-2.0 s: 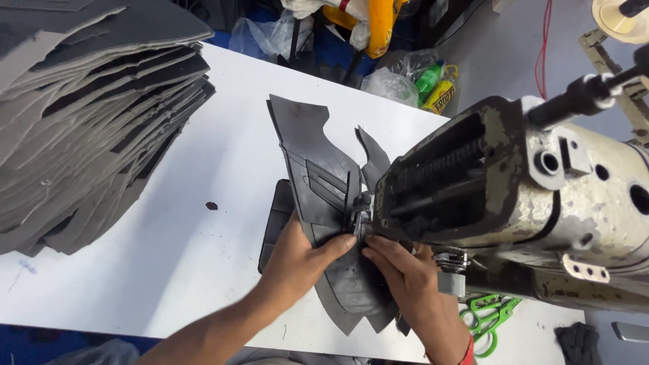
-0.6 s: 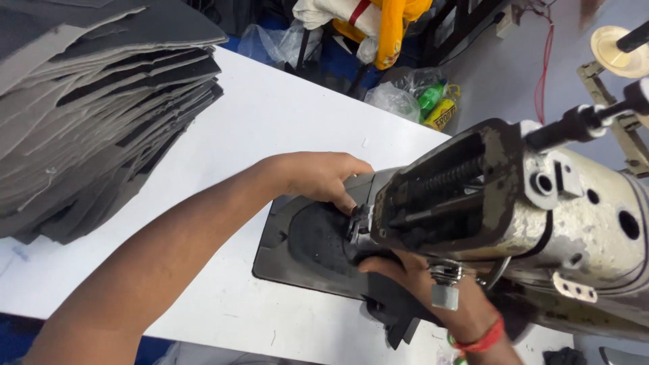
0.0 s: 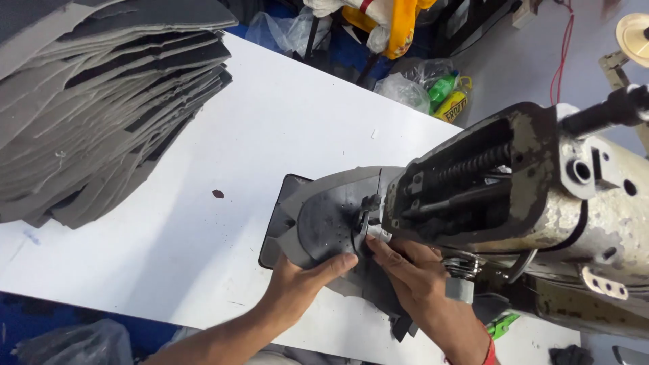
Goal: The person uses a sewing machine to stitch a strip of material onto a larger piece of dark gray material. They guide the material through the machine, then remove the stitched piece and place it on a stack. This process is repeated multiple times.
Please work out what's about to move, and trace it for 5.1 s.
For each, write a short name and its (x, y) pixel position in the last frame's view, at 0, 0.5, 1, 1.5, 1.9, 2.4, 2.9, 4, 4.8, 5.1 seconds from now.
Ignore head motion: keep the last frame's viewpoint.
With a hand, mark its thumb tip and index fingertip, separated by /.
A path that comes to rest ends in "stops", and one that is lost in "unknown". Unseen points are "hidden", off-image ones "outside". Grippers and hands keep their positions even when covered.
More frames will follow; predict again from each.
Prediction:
dark gray shoe upper: (335, 221) (342, 221) (338, 257) (338, 271) (325, 267) (327, 264) (330, 251) (324, 219) (330, 234) (317, 262)
left hand: (350, 262)/(348, 248) (352, 247)/(350, 237) (359, 213)/(357, 188) (354, 251)/(355, 175) (354, 251)/(354, 205) (347, 248)/(351, 201) (355, 237)/(357, 181) (308, 250)/(305, 222) (336, 201)/(345, 198) (339, 237)/(328, 221)
right hand: (384, 265)/(368, 235) (377, 263)/(372, 236) (367, 264)/(373, 237) (365, 264)/(371, 237) (374, 264)/(370, 238) (352, 271)/(365, 245) (352, 267)/(364, 244) (400, 277)/(414, 246) (398, 278)/(420, 247) (425, 298)/(470, 252)

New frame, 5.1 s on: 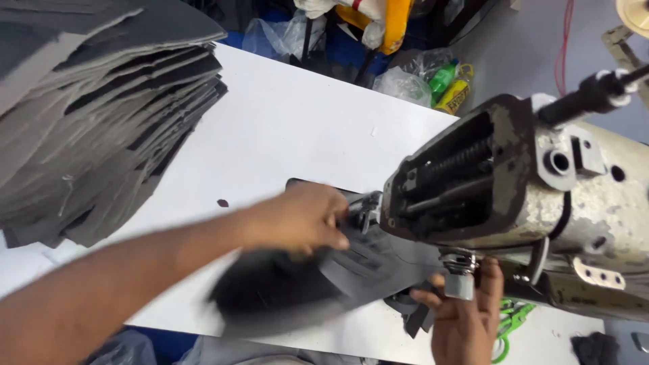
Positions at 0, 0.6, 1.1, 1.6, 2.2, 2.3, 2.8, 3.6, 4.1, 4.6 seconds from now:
dark gray shoe upper: (324, 269) (352, 278) (342, 269) (342, 259) (340, 250) (341, 251) (341, 249) (318, 204) (326, 259) (352, 239)
left hand: (344, 243)/(333, 227) (361, 254)/(352, 225) (366, 248)/(360, 190) (343, 254)/(317, 253) (346, 243)/(346, 239) (347, 242)/(345, 237) (355, 245)/(345, 242) (357, 247)/(339, 239) (356, 237)/(333, 239) (356, 249)/(354, 230)
right hand: (436, 299)/(480, 250) (362, 295)/(393, 251) (374, 265)/(403, 233) (352, 291)/(387, 240) (354, 277)/(391, 235) (360, 272)/(392, 235) (386, 247)/(390, 240) (412, 245)/(415, 235) (380, 262)/(400, 233) (358, 323)/(385, 281)

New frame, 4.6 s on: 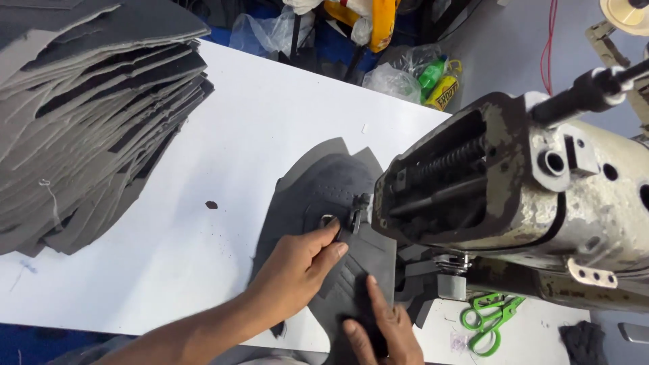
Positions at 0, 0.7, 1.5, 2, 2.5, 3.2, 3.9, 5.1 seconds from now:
dark gray shoe upper: (340, 238) (338, 220) (337, 176) (331, 166) (333, 208) (330, 235) stops
dark gray shoe upper: hidden hidden hidden (57, 19) (57, 19) (57, 19) (57, 19) (24, 13)
U-shaped dark gray strip: hidden hidden hidden hidden hidden (393, 331) (346, 316) hidden
left hand: (343, 248)/(341, 229) (336, 266)/(342, 227) (348, 215)/(353, 189) (341, 211)/(340, 187) (336, 239)/(334, 228) outside/(409, 338) (355, 324)/(363, 339) outside
right hand: (347, 322)/(374, 279) (377, 290)/(395, 244) (393, 236)/(399, 224) (455, 241)/(456, 224) (465, 221)/(469, 215) (408, 337)/(410, 326) (366, 333)/(364, 323) unknown

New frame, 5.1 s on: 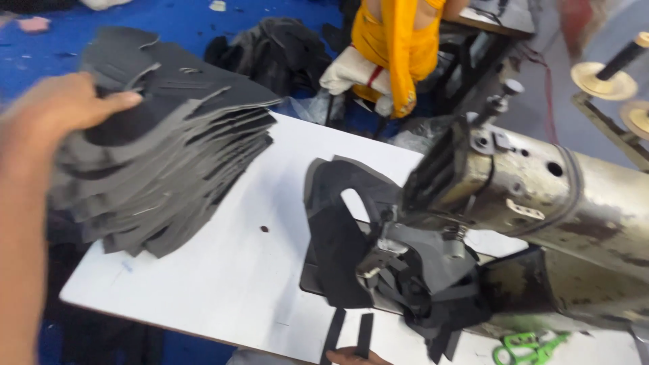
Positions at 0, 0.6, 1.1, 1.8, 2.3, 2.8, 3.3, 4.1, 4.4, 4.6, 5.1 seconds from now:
dark gray shoe upper: (162, 86) (128, 98) (391, 328) (355, 253) (351, 249) (346, 260) (343, 261) (345, 261) (344, 262) (344, 262) (342, 257)
U-shaped dark gray strip: hidden hidden hidden hidden (491, 305) (372, 282) (369, 283) (369, 290) (368, 288) (368, 288) (362, 271)
left hand: (130, 89)/(87, 68) (112, 71)/(98, 40) (250, 332)/(272, 337) (344, 242)/(348, 239) (339, 264)/(352, 254) (342, 286)/(348, 282) (347, 298)/(348, 282) (347, 295)/(347, 280) (345, 291)/(346, 278) (345, 290)/(346, 278) (349, 292)/(351, 281)

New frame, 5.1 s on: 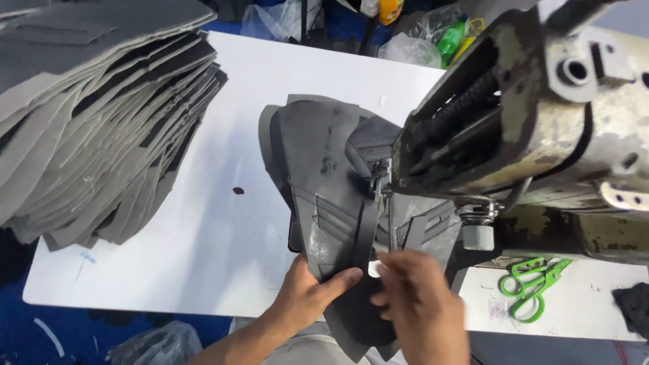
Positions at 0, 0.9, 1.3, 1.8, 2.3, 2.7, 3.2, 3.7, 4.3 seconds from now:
dark gray shoe upper: (370, 142) (370, 142) (370, 142) (370, 137) (327, 19) hidden hidden hidden hidden
dark gray shoe upper: (345, 223) (340, 221) (342, 216) (351, 210) (347, 214) (344, 210) (347, 207) (343, 185) (350, 184)
U-shaped dark gray strip: (370, 248) (366, 239) (371, 235) (375, 229) (373, 235) (368, 226) (371, 220) (371, 187) (372, 186)
left hand: (356, 275)/(357, 259) (354, 268)/(358, 250) (359, 262)/(366, 250) (366, 246)/(369, 237) (363, 255)/(363, 226) (362, 250)/(366, 240) (365, 248)/(370, 231) (367, 216)/(372, 205) (366, 219)/(329, 183)
right hand: (390, 266)/(401, 256) (365, 236)/(367, 218) (374, 222)/(390, 228) (419, 133)/(422, 126) (354, 4)/outside (415, 208)/(414, 188) (401, 238)/(370, 209) (405, 233)/(378, 207) (392, 230)/(392, 210)

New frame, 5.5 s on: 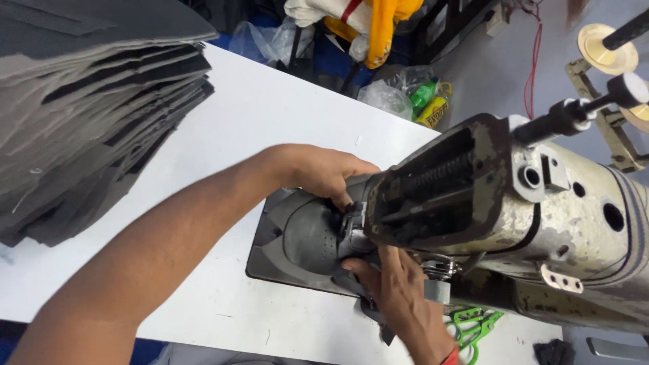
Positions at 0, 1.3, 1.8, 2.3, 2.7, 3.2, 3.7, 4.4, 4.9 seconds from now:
dark gray shoe upper: (314, 233) (316, 233) (332, 246) (322, 254) (313, 271) (317, 260) (315, 246) (318, 234) (312, 241)
U-shaped dark gray strip: (340, 228) (335, 237) (340, 236) (339, 239) (334, 257) (334, 247) (337, 227) (328, 193) (321, 214)
left hand: (345, 211)/(382, 194) (326, 260)/(326, 242) (330, 230)/(330, 213) (344, 210)/(345, 184) (334, 241)/(337, 194) (337, 243)/(336, 188) (329, 231)/(337, 185) (315, 201)/(309, 171) (297, 238)/(307, 220)
right hand: (350, 260)/(376, 223) (359, 270)/(347, 243) (355, 265)/(349, 237) (344, 267)/(351, 242) (342, 269)/(348, 247) (337, 273)/(349, 247) (334, 267)/(347, 245) (350, 267)/(359, 242) (386, 281)/(406, 252)

